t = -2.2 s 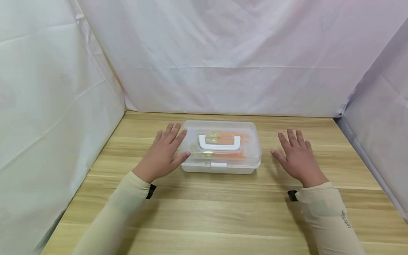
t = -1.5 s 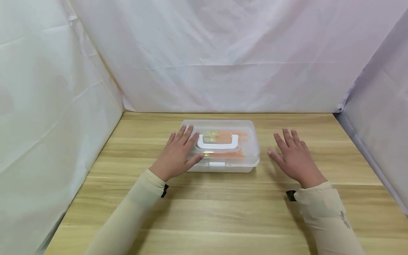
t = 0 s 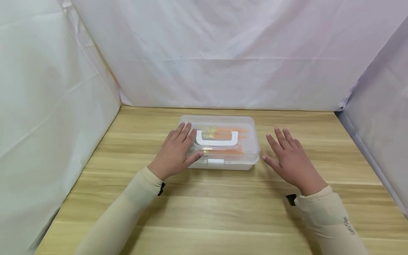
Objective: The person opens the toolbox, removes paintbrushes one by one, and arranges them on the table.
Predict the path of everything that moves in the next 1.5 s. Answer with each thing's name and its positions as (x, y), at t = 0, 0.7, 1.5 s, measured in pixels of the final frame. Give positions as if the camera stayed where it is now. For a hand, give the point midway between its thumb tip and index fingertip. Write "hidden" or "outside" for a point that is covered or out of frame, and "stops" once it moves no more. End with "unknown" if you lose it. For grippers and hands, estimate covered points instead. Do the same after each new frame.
right hand: (268, 147) (269, 160) (261, 169)

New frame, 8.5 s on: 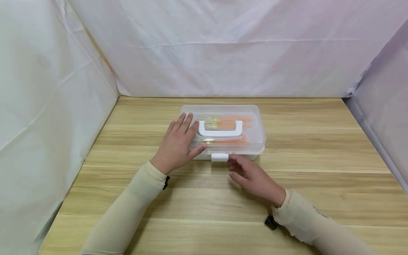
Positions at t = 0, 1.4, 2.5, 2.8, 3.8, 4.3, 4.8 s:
right hand: (229, 168) (230, 167) (228, 172) (229, 174) (252, 142) (253, 141) (250, 138)

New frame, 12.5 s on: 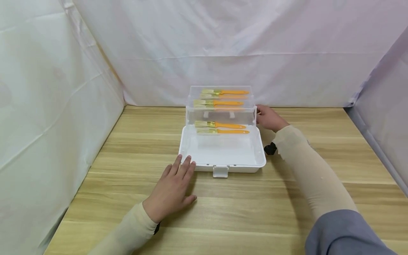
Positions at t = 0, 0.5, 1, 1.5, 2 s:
left hand: (195, 182) (204, 174) (208, 171) stops
right hand: (251, 113) (252, 115) (252, 114) (263, 103) (242, 117)

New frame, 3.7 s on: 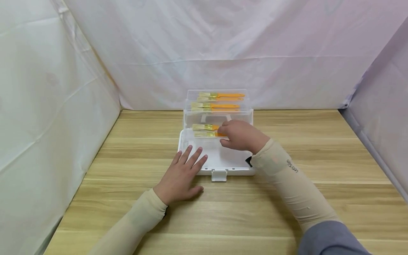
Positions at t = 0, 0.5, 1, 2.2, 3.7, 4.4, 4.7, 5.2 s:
orange-handled paintbrush: (219, 135) (218, 135) (219, 136) (219, 134) (222, 127) (231, 123) (239, 121) (260, 121)
right hand: (221, 138) (221, 138) (222, 139) (221, 139) (225, 128) (236, 125) (244, 123) (266, 122)

